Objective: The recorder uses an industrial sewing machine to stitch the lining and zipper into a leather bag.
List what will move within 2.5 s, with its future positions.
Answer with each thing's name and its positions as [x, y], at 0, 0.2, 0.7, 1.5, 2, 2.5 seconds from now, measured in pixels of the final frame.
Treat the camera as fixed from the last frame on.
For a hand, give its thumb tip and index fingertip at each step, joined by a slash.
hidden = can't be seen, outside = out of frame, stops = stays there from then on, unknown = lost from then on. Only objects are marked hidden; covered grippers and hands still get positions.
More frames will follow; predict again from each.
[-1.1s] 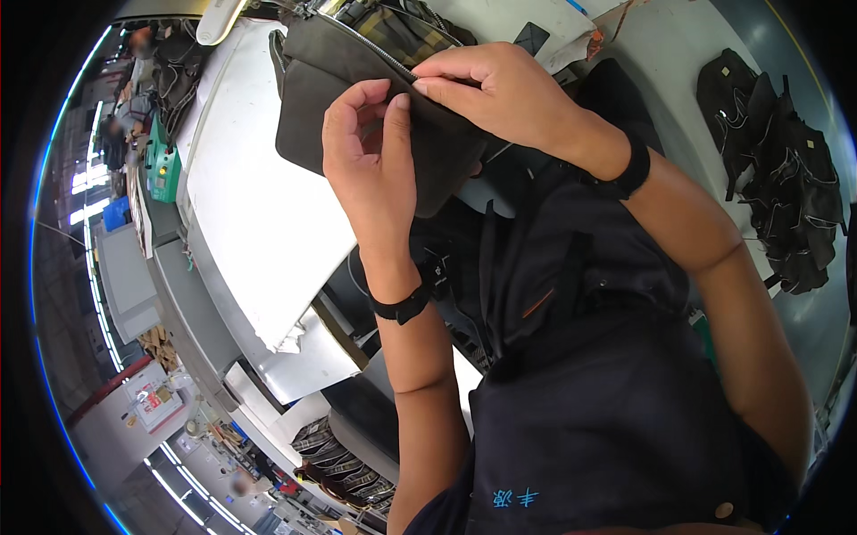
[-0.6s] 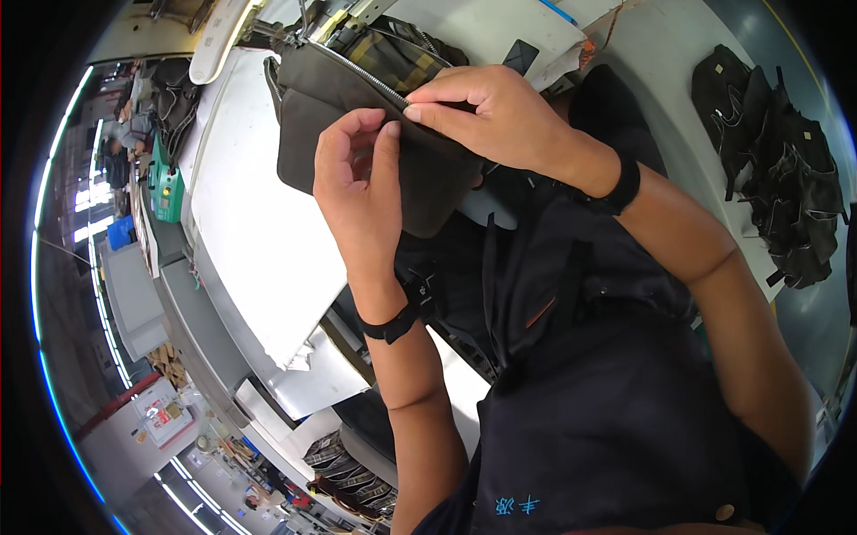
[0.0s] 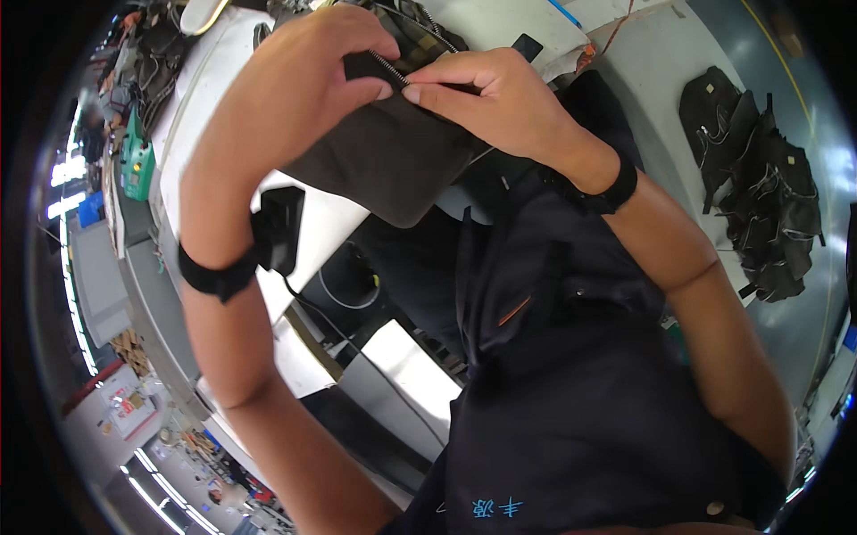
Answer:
dark olive leather bag with zipper and plaid lining: [375, 123] [371, 126] [372, 123] [374, 124] [373, 113] [354, 103]
left hand: [373, 90]/[393, 46] [373, 85]/[374, 69] [387, 89]/[374, 79] [390, 71]/[385, 85] [381, 77]/[390, 57] [315, 81]/[280, 61]
right hand: [417, 98]/[410, 90] [412, 101]/[405, 91] [411, 93]/[408, 91] [404, 98]/[419, 106] [395, 95]/[414, 107] [391, 116]/[413, 109]

